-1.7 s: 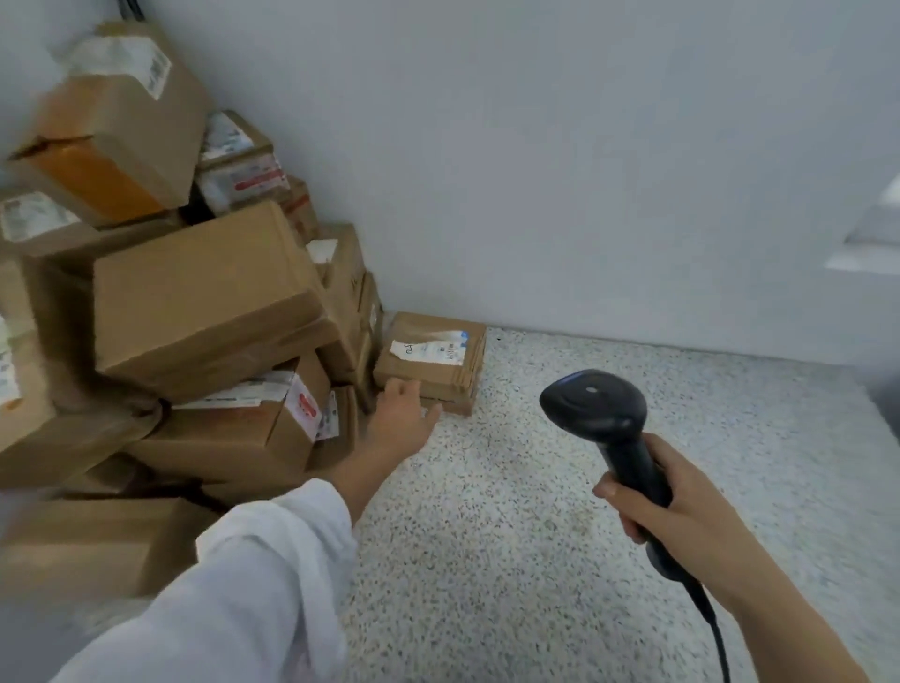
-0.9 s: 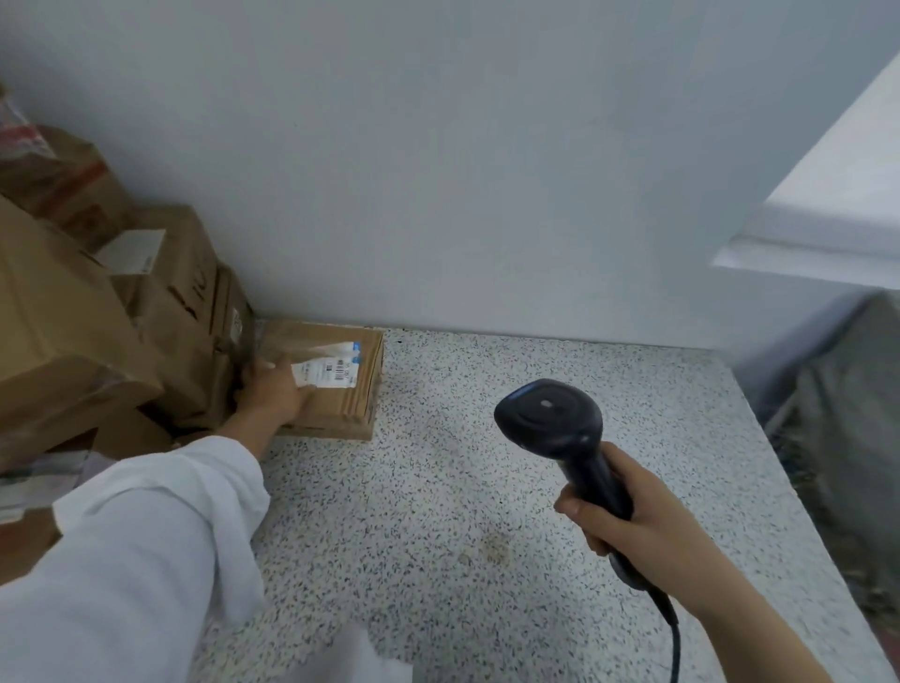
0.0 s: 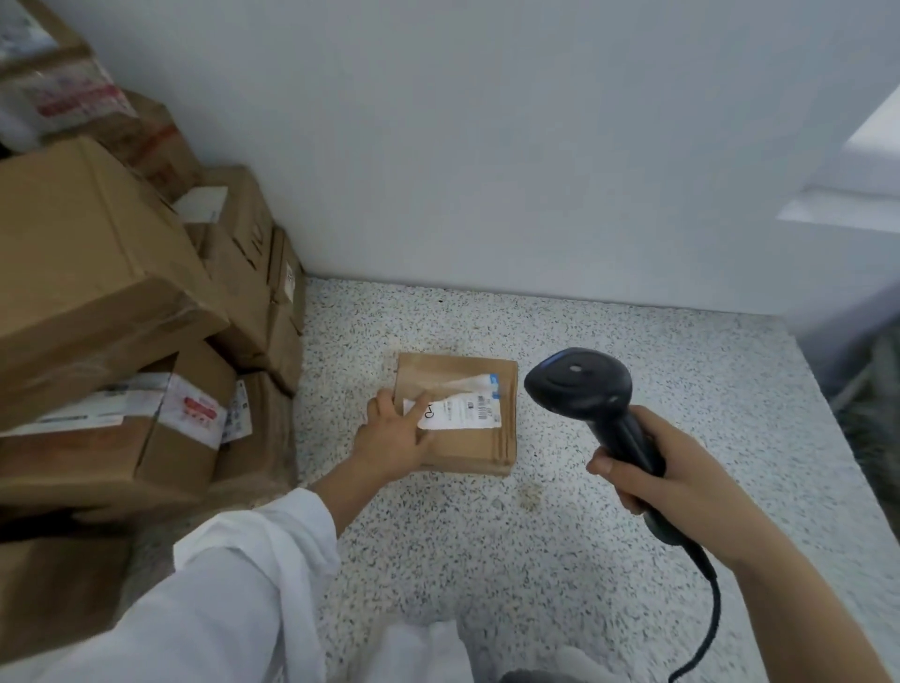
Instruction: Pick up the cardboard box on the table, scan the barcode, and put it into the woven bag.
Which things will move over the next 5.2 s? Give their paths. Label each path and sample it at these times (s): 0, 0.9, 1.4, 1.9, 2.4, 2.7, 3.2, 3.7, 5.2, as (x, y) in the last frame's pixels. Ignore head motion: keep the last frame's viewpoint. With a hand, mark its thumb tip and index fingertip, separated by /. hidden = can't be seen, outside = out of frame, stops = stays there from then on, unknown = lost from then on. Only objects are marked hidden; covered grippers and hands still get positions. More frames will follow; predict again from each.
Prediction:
black handheld barcode scanner: (603, 414) (651, 547) (658, 548) (728, 577) outside outside hidden hidden outside
flat cardboard box with blue-and-white label: (454, 413) (499, 471) (499, 470) (499, 471) (478, 512) (497, 521) outside outside outside
left hand: (434, 429)/(428, 385) (448, 473)/(441, 420) (453, 469)/(452, 410) (435, 507)/(505, 413) (432, 561)/(492, 458) (471, 588)/(492, 455) outside outside outside
right hand: (586, 463)/(595, 444) (665, 606)/(660, 584) (677, 610)/(668, 586) (723, 642)/(721, 615) outside outside unknown

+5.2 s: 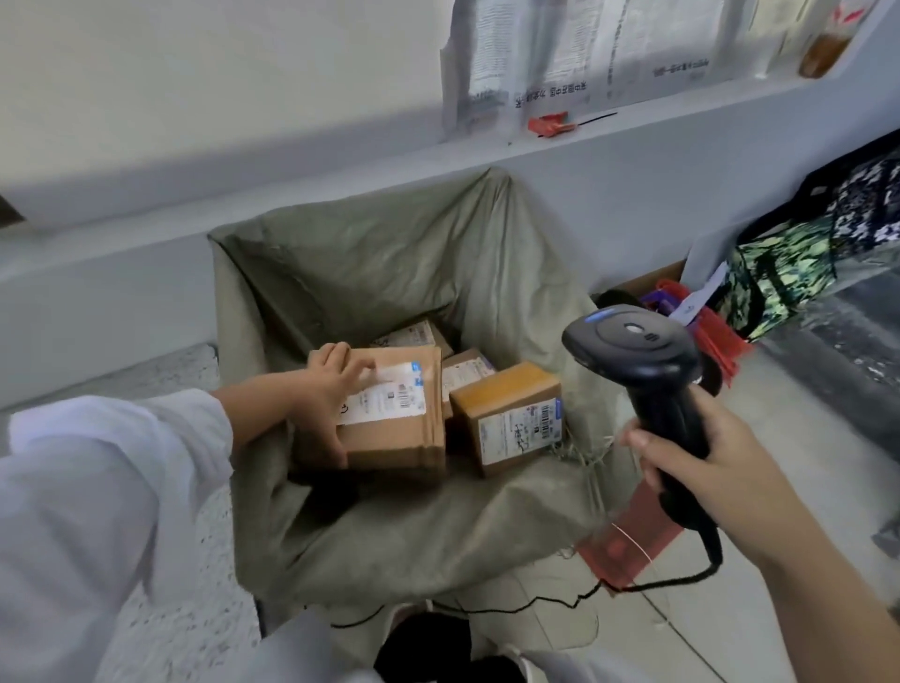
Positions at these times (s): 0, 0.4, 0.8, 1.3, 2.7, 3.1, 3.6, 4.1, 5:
black handheld barcode scanner: (655, 383) (635, 369) (617, 367) (594, 321) (563, 335) (501, 415) outside hidden hidden
flat cardboard box with blue-and-white label: (377, 408) (390, 437) (394, 436) (426, 306) (433, 330) (433, 330) (433, 330) hidden hidden
left hand: (360, 469)/(377, 363) (367, 479)/(390, 386) (378, 478)/(397, 382) (414, 343)/(408, 266) (427, 368)/(413, 341) (352, 451)/(320, 390) outside unknown
right hand: (620, 432)/(627, 413) (602, 415)/(607, 392) (584, 410)/(592, 395) (563, 362)/(570, 338) (544, 377)/(552, 364) (494, 475)/(494, 454) outside unknown

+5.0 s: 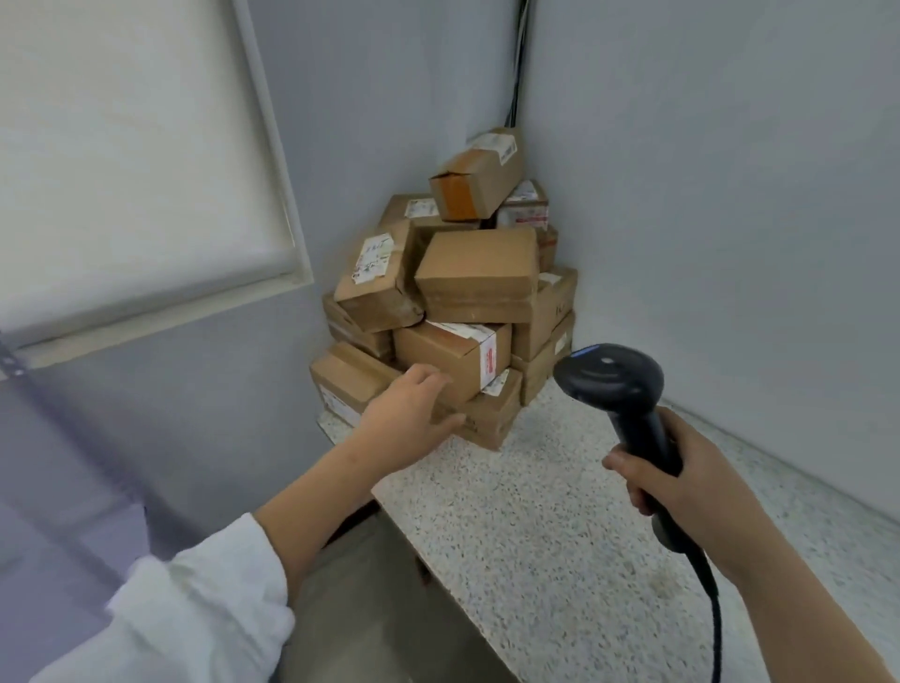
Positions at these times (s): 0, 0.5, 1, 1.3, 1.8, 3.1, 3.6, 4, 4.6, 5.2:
black handheld barcode scanner: (630, 410) (510, 249) (511, 229) (529, 240) (615, 298) (695, 542) (696, 557) (682, 534) (680, 527) (749, 676)
long cardboard box with orange tape: (478, 175) (478, 175) (476, 167) (479, 167) (607, 224) (609, 485) (606, 484) (606, 484) (608, 483) (610, 524)
left hand: (465, 410)/(453, 369) (441, 238)/(433, 222) (485, 174)/(438, 159) (486, 176)/(444, 164) (574, 258)/(553, 203) (579, 532)/(584, 479) (576, 532)/(582, 478) (576, 533)/(583, 479) (577, 535)/(585, 475) (569, 550)/(578, 474)
right hand: (601, 453)/(612, 442) (490, 275)/(498, 264) (488, 253)/(495, 244) (505, 263)/(512, 255) (578, 322)/(587, 316) (661, 570)/(675, 552) (663, 582)/(675, 561) (649, 565)/(661, 538) (647, 556)/(661, 532) (680, 673)/(708, 658)

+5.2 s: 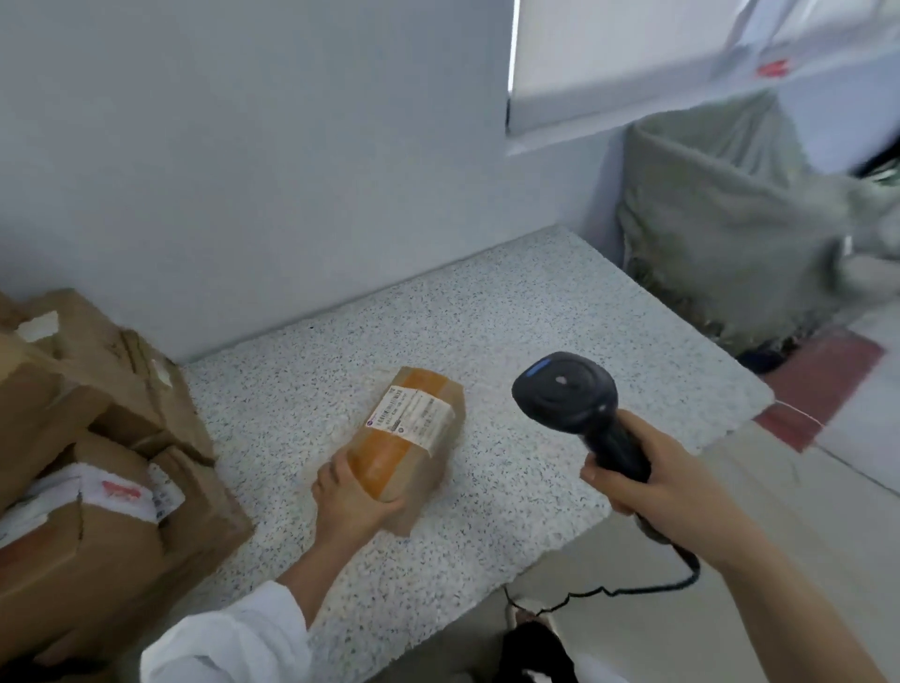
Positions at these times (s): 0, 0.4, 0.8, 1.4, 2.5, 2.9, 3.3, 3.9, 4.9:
black handheld barcode scanner: (592, 424) (826, 450) outside outside outside outside outside outside outside
long cardboard box with orange tape: (406, 444) (570, 372) (818, 320) outside (838, 168) (822, 175) (856, 165) outside hidden
left hand: (409, 495)/(341, 446) (546, 437)/(485, 359) (765, 392)/(704, 312) outside/(882, 116) (815, 192)/(773, 175) (778, 212)/(755, 181) (813, 192)/(780, 180) (870, 184)/(829, 169) outside/(847, 592)
right hand: (577, 470)/(576, 444) (775, 490)/(800, 462) outside outside outside outside outside outside outside

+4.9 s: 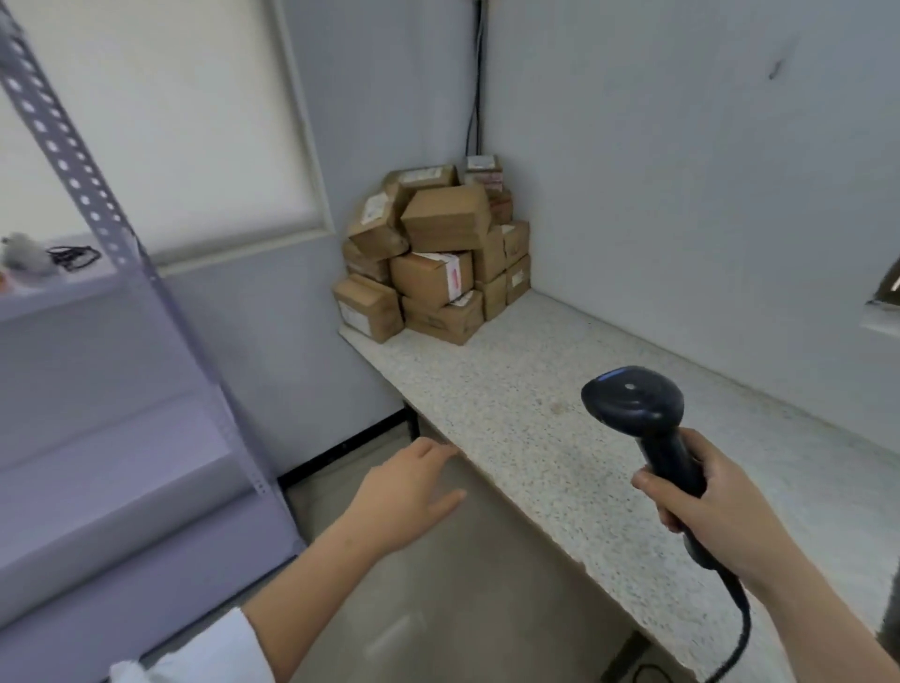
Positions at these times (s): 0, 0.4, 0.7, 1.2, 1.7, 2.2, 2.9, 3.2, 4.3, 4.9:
black handheld barcode scanner: (655, 434) (537, 316) (505, 270) (461, 231) (445, 228) (444, 231) (486, 259) (526, 293) (544, 349) (544, 346)
worn cardboard box with handwritten number on label: (378, 223) (378, 223) (378, 223) (378, 223) (380, 215) (370, 214) (401, 262) (476, 307) (530, 364) (530, 365)
left hand: (469, 482)/(464, 435) (432, 366)/(425, 339) (413, 303)/(401, 290) (395, 243)/(378, 226) (396, 219)/(350, 219) (379, 222)/(345, 224) (398, 289)/(372, 262) (468, 334)/(447, 304) (510, 401)/(501, 341) (511, 399)/(502, 340)
right hand: (630, 474)/(638, 453) (520, 345)/(525, 330) (491, 295)/(495, 282) (447, 252)/(452, 243) (432, 244)/(435, 239) (430, 247)/(434, 243) (471, 277)/(474, 270) (509, 310)/(515, 299) (525, 364)/(535, 353) (526, 362)/(534, 352)

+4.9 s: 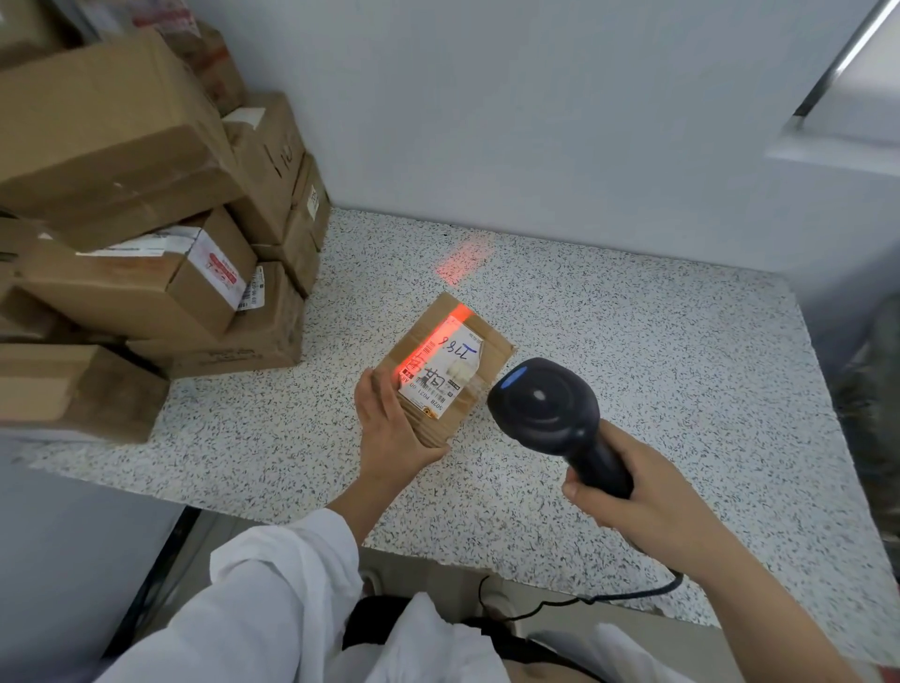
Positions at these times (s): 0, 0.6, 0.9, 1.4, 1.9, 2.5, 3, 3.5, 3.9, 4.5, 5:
black handheld barcode scanner: (570, 435) (591, 438) (660, 455) outside outside hidden hidden outside outside outside outside
worn cardboard box with handwritten number on label: (444, 370) (443, 368) (470, 360) (722, 364) outside outside outside outside outside outside outside
left hand: (452, 442)/(391, 362) (451, 441)/(396, 365) (470, 439)/(412, 351) (620, 449)/(634, 298) outside outside outside outside outside outside outside
right hand: (559, 489)/(556, 455) (571, 482)/(576, 453) (637, 503)/(650, 482) (887, 587)/outside outside unknown

